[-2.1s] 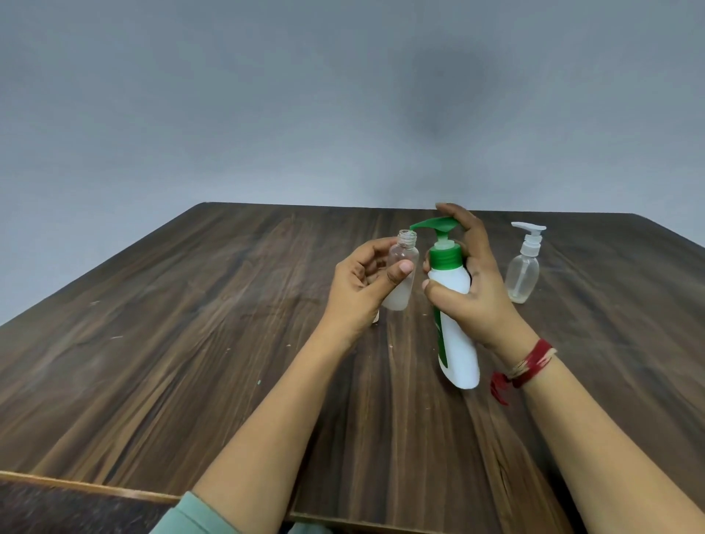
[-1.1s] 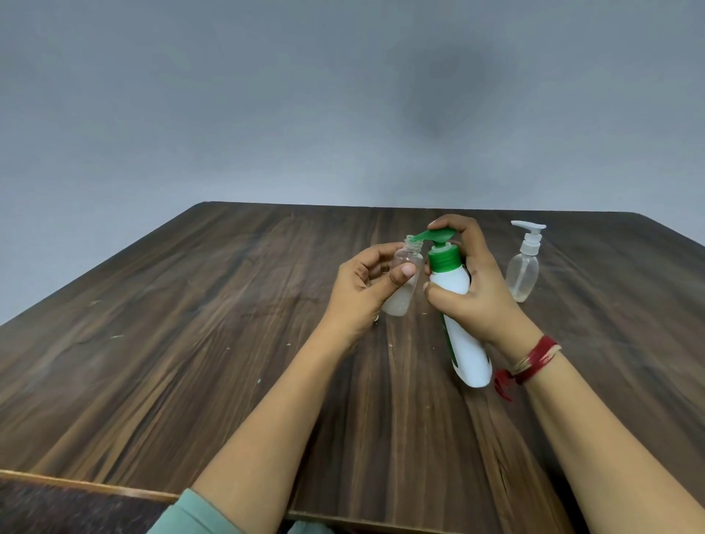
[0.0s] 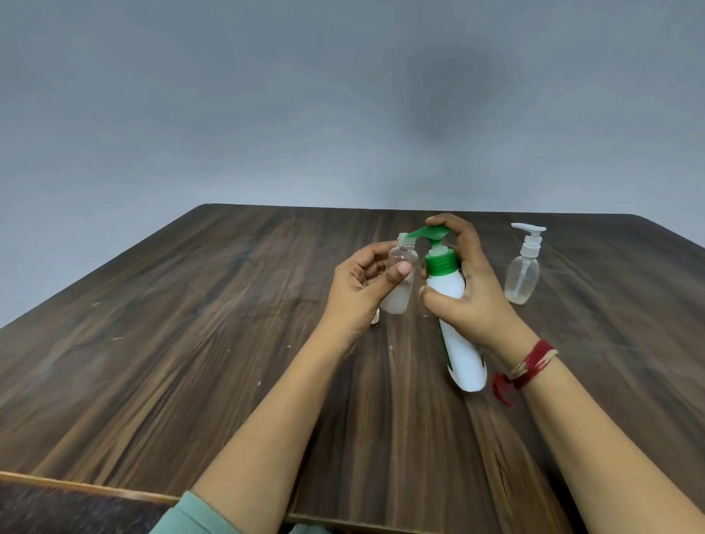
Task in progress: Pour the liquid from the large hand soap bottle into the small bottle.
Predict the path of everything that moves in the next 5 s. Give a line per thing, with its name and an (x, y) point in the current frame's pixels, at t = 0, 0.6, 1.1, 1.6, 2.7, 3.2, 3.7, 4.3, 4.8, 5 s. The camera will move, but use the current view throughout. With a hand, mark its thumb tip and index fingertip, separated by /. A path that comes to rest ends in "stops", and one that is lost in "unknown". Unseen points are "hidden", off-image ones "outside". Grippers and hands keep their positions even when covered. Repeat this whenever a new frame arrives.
small clear plastic bottle: (400, 276) (400, 278) (385, 267) (396, 276) (392, 277) (393, 277) (390, 278) (386, 277) stops
large white soap bottle with green pump: (453, 314) (457, 309) (456, 307) (456, 310) (463, 312) (462, 311) (484, 290) (501, 277) (497, 270) (493, 270)
left hand: (404, 267)/(403, 247) (409, 270)/(392, 235) (390, 248)/(390, 243) (405, 260)/(404, 251) (393, 260)/(413, 258) (392, 259)/(413, 260) (388, 258)/(416, 259) (381, 257)/(415, 256) stops
right hand: (422, 286)/(424, 221) (427, 280)/(438, 213) (433, 275)/(449, 202) (418, 281)/(436, 213) (427, 285)/(428, 220) (428, 285)/(429, 211) (440, 267)/(432, 185) (444, 266)/(407, 190) (440, 260)/(406, 194) (439, 261)/(405, 198)

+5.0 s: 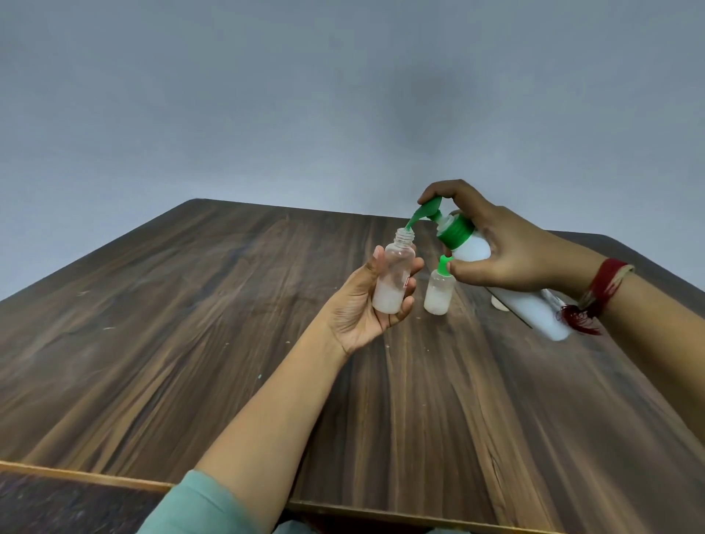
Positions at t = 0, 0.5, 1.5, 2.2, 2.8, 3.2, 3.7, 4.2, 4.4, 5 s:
right hand: (446, 263)/(418, 203) (449, 260)/(421, 200) (446, 259)/(419, 202) (443, 256)/(414, 192) (441, 262)/(409, 199) (444, 270)/(406, 207) (443, 260)/(410, 193) (443, 269)/(406, 204) (441, 266)/(404, 203) (453, 269)/(416, 202)

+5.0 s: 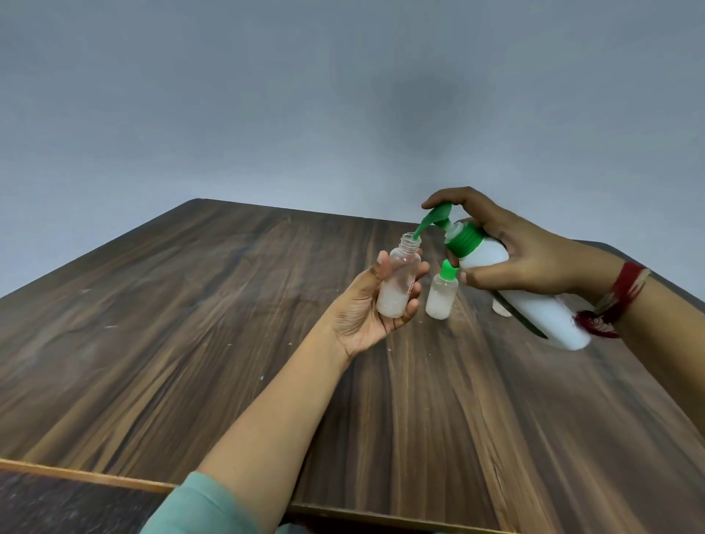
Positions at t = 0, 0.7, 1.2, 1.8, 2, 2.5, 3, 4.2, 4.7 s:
large white soap bottle with green pump: (510, 282) (503, 280) (501, 274) (503, 272) (499, 269) (483, 283) (484, 283) (487, 283) (491, 279)
right hand: (458, 274)/(423, 208) (454, 271)/(421, 203) (451, 264)/(426, 187) (449, 263)/(424, 183) (452, 255)/(428, 179) (441, 267)/(417, 201) (441, 266)/(418, 202) (442, 265)/(417, 199) (444, 265)/(418, 206)

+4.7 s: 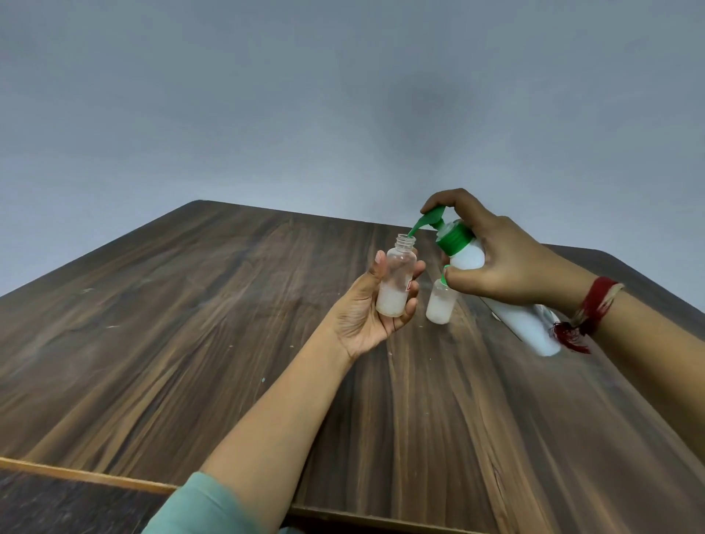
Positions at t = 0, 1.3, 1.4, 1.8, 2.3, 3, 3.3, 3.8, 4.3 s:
right hand: (447, 270)/(422, 212) (438, 272)/(414, 219) (437, 272)/(414, 219) (439, 273)/(406, 215) (438, 272)/(401, 207) (438, 269)/(395, 205) (439, 268)/(405, 220) (440, 266)/(405, 219) (435, 267)/(397, 213)

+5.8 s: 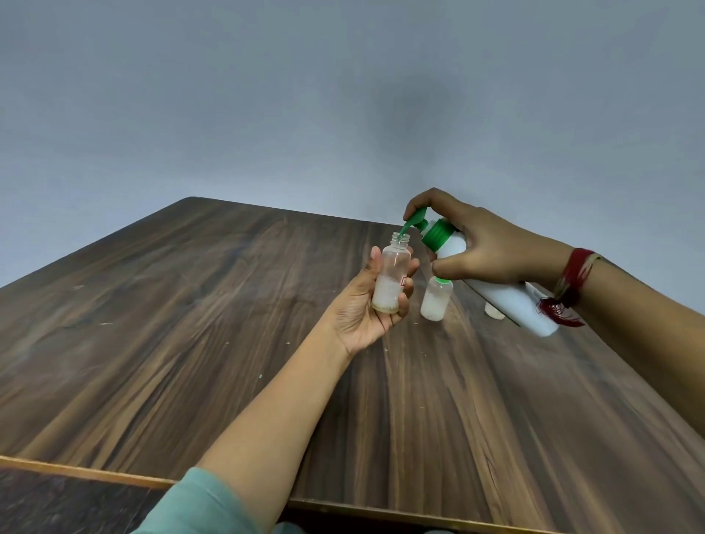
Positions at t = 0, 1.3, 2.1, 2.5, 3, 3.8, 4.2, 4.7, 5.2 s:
large white soap bottle with green pump: (481, 275) (478, 275) (464, 283) (470, 282) (471, 282) (468, 284) (480, 274) (490, 264) (485, 264)
left hand: (390, 254)/(417, 257) (386, 252)/(412, 253) (379, 248)/(404, 249) (386, 253)/(411, 255) (384, 253)/(409, 255) (384, 255)/(409, 254) (388, 256)/(412, 258) (387, 255)/(410, 255) (384, 253)/(409, 253)
right hand: (436, 266)/(406, 219) (428, 263)/(397, 216) (419, 266)/(388, 204) (422, 266)/(400, 217) (423, 267)/(399, 216) (422, 268)/(398, 216) (432, 264)/(402, 220) (435, 263)/(399, 218) (428, 263)/(392, 213)

